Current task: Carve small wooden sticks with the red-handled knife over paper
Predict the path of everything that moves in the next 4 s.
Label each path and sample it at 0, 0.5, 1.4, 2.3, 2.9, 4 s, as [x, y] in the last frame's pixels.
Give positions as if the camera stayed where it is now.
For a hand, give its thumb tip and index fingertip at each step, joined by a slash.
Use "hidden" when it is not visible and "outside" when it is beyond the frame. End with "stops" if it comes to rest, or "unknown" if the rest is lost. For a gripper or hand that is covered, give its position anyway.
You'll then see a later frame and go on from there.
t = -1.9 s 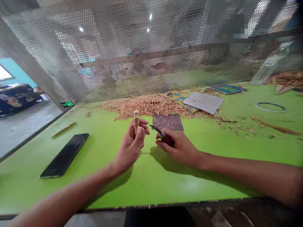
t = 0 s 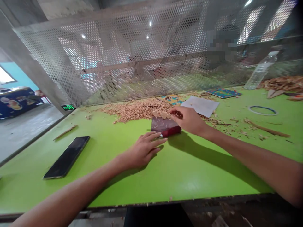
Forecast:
carved wooden stick: [169, 116] [169, 120] [171, 122] [157, 146] [162, 136] [152, 145]
red-handled knife: [168, 133] [173, 130] [123, 116] [124, 128] stops
dark brown sandpaper piece: [164, 124] [164, 124] [168, 129] [150, 142] [154, 146] [153, 149]
left hand: [159, 150]/[167, 140] [169, 142]/[173, 132] [123, 119]/[125, 115] [160, 151]/[150, 125] [155, 160]/[152, 132] [155, 160]/[151, 132]
right hand: [172, 116]/[170, 115] [172, 122]/[169, 119] [174, 126]/[175, 126] [163, 141]/[161, 145] [163, 135]/[163, 138] [159, 143]/[157, 144]

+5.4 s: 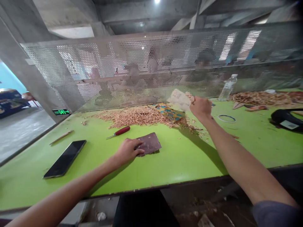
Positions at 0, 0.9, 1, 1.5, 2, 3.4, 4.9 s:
carved wooden stick: [191, 99] [204, 93] [205, 93] [178, 106] [154, 137] [144, 140] [149, 139]
dark brown sandpaper piece: [148, 144] [153, 142] [160, 134] [170, 123] stops
white sandpaper sheet: [180, 100] [179, 94] [179, 94] [154, 110] [144, 150] [145, 148] [146, 147]
left hand: [144, 151]/[144, 145] [159, 134]/[153, 133] [161, 123]/[157, 127] [127, 119]/[130, 120] [135, 137]/[137, 134] [145, 157]/[141, 136] [144, 159]/[140, 133]
right hand: [193, 103]/[193, 103] [201, 96]/[199, 99] [201, 96]/[200, 99] [177, 106]/[172, 106] [152, 137]/[151, 138] [145, 141]/[144, 143] [144, 143]/[143, 145]

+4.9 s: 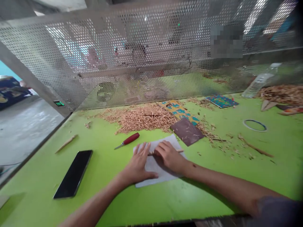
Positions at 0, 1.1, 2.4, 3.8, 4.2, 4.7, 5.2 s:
carved wooden stick: [163, 153] [158, 151] [155, 150] [164, 149] [163, 148] [160, 152] [163, 153]
right hand: [158, 157]/[156, 159] [159, 154]/[157, 154] [155, 151]/[156, 154] [157, 153]/[156, 153] [156, 150]/[155, 150] [154, 153]/[153, 154] [156, 154]/[155, 156]

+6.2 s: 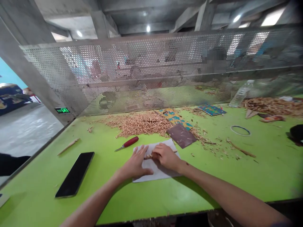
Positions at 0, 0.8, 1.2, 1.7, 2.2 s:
carved wooden stick: [158, 155] [156, 152] [162, 147] [156, 154] [162, 146]

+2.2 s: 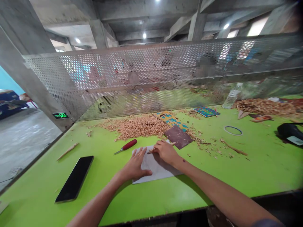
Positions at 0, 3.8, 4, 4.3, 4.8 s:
carved wooden stick: [160, 148] [156, 155] [155, 157] stops
left hand: [151, 174]/[148, 149] [147, 159]/[146, 161] stops

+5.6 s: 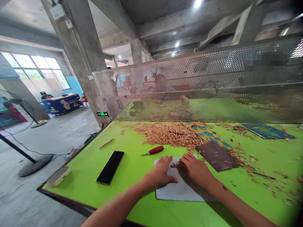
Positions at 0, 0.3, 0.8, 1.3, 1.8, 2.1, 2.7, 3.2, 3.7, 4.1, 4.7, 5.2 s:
carved wooden stick: [181, 163] [181, 162] [175, 169] [179, 166] [180, 163] [181, 161] [180, 163] [177, 169] [182, 161] [176, 168] [177, 166] [179, 162]
left hand: [179, 185]/[173, 158] [178, 182]/[172, 159] [177, 181]/[171, 157] [176, 180]/[172, 156] [177, 181]/[172, 156] [177, 180]/[172, 156] stops
right hand: [182, 166]/[180, 168] [181, 165]/[179, 167] [179, 166]/[176, 168] [180, 163]/[177, 165] [182, 165]/[179, 166] [180, 162]/[179, 164] [180, 164]/[179, 165] [179, 164]/[179, 166] [179, 162]/[179, 164] [179, 163]/[179, 165] [179, 162]/[179, 164] [180, 161]/[180, 162]

